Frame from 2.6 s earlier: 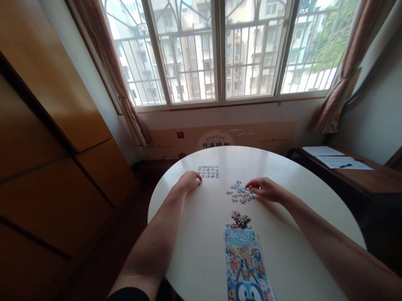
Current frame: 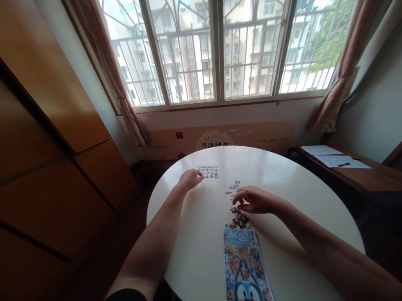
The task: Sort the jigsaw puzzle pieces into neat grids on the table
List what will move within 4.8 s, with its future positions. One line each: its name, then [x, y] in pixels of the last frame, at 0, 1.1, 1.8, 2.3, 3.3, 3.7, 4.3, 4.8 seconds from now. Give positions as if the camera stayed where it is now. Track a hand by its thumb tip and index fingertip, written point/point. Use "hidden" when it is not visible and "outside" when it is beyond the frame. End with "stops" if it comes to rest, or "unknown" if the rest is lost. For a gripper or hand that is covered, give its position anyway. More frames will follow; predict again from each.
multicolored jigsaw piece: [234, 210] [241, 209] [242, 202] [242, 201] [242, 201] [242, 201] hidden hidden
left hand: [203, 177]/[202, 178] [229, 211]/[231, 208] [224, 203]/[222, 202] [220, 202]/[221, 201] [222, 202]/[220, 199] [223, 203]/[220, 200] [225, 201]/[222, 200] [229, 201]/[222, 201]
right hand: [242, 208]/[233, 208] [245, 210]/[240, 211] [247, 201]/[243, 204] [252, 189]/[248, 191] [249, 188]/[246, 186] [244, 196]/[242, 192] [242, 201]/[238, 194] [243, 209]/[242, 208]

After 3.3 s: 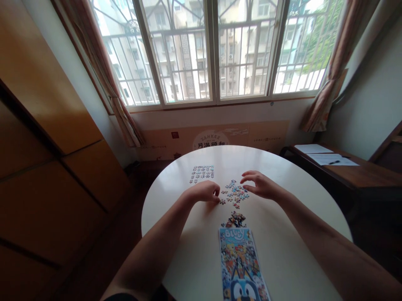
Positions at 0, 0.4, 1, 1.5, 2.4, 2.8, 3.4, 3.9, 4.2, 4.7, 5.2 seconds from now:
dark patterned jigsaw edge piece: hidden hidden hidden hidden hidden [232, 214] [231, 215] [229, 203] [231, 186] [230, 187] [198, 172]
left hand: [218, 201]/[216, 198] [219, 202]/[216, 199] [221, 200]/[218, 200] [225, 200]/[218, 200] [225, 199]/[219, 200] [225, 199]/[219, 200] [225, 199]/[219, 200] [224, 199]/[219, 199] [227, 192]/[224, 193] [228, 186]/[228, 189] [199, 172]/[197, 177]
right hand: [244, 187]/[241, 185] [240, 195]/[238, 191] [237, 200]/[233, 193] [238, 208]/[237, 207] [238, 210]/[236, 213] [236, 216]/[232, 214] [236, 215]/[233, 215] [233, 205]/[233, 205] [235, 189]/[235, 191] [232, 189]/[233, 192] [244, 179]/[243, 181]

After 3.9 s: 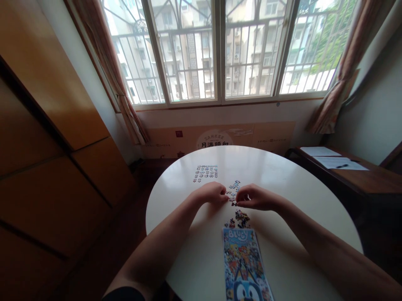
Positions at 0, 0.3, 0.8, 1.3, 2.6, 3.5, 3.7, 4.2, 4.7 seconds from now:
dark patterned jigsaw edge piece: [234, 203] [236, 187] [234, 187] [203, 171] [204, 180] [204, 180] [204, 181] [204, 180] hidden
left hand: [228, 199]/[223, 199] [231, 192]/[228, 193] [232, 187]/[232, 189] [203, 171]/[201, 176] [203, 181]/[205, 180] [204, 181]/[205, 180] [204, 181]/[205, 181] [204, 181]/[205, 181] [209, 178]/[210, 179]
right hand: [237, 206]/[238, 206] [239, 190]/[240, 192] [236, 190]/[237, 192] [249, 180]/[248, 182] [247, 183]/[246, 186] [246, 184]/[245, 186] [245, 186]/[244, 188] [243, 203]/[238, 204] [241, 212]/[238, 212]

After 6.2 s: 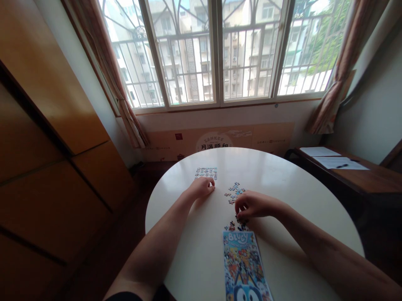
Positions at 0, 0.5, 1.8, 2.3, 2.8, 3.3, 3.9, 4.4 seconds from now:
colorful jigsaw piece: [238, 217] [238, 216] [238, 216] [237, 216] [235, 199] [238, 197] [238, 197] hidden
left hand: [213, 188]/[214, 187] [213, 188]/[214, 187] [213, 189]/[213, 187] [213, 189]/[214, 187] [218, 186]/[219, 187] [224, 194]/[224, 195] [221, 195]/[222, 196] [228, 206]/[222, 204]
right hand: [240, 217]/[238, 217] [240, 218]/[239, 217] [240, 218]/[238, 217] [238, 218]/[238, 216] [236, 199]/[237, 201] [238, 197]/[240, 199] [248, 185]/[247, 186] [243, 215]/[238, 213]

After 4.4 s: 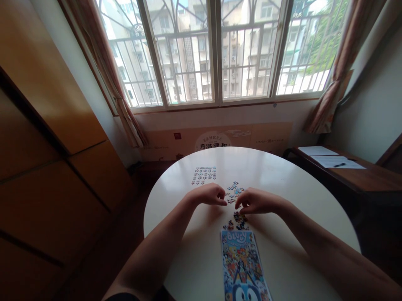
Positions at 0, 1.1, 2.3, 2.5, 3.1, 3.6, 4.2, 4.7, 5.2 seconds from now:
dark blue jigsaw piece: hidden [236, 216] [235, 215] [237, 215] [235, 203] [240, 198] hidden hidden hidden
reddish jigsaw edge piece: hidden hidden hidden hidden [238, 217] [238, 217] [238, 217] [237, 217] [234, 202]
left hand: [226, 206]/[220, 204] [230, 210]/[222, 208] [229, 209]/[222, 207] [229, 209]/[223, 207] [229, 208]/[224, 207] [226, 202]/[224, 203] [225, 203]/[223, 203] [225, 204]/[223, 204] [230, 194]/[225, 196]
right hand: [242, 214]/[236, 212] [244, 210]/[244, 212] [240, 217]/[233, 215] [240, 216]/[236, 217] [239, 205]/[239, 206] [243, 195]/[243, 198] [242, 217]/[235, 216] [240, 220]/[237, 218] [235, 205]/[236, 205]

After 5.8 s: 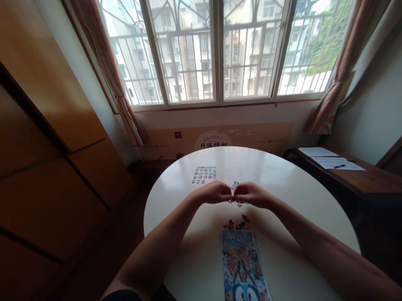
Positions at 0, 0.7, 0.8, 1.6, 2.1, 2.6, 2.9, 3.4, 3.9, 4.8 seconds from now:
reddish jigsaw edge piece: [233, 198] [210, 186] [211, 187] [214, 187] [213, 182] [213, 181] hidden hidden hidden hidden
left hand: [231, 199]/[230, 200] [211, 186]/[207, 189] [211, 187]/[208, 190] [214, 187]/[215, 187] [213, 182]/[215, 182] [214, 182]/[215, 180] [217, 182]/[218, 182] [218, 183]/[219, 184] [220, 188]/[221, 188] [220, 190]/[221, 189]
right hand: [235, 199]/[235, 198] [242, 191]/[236, 191] [242, 192]/[236, 191] [242, 193]/[236, 192] [242, 193]/[236, 193] [242, 195]/[237, 195] [247, 209]/[240, 209] [247, 218]/[243, 217] [248, 223]/[242, 219] [249, 224]/[244, 217]

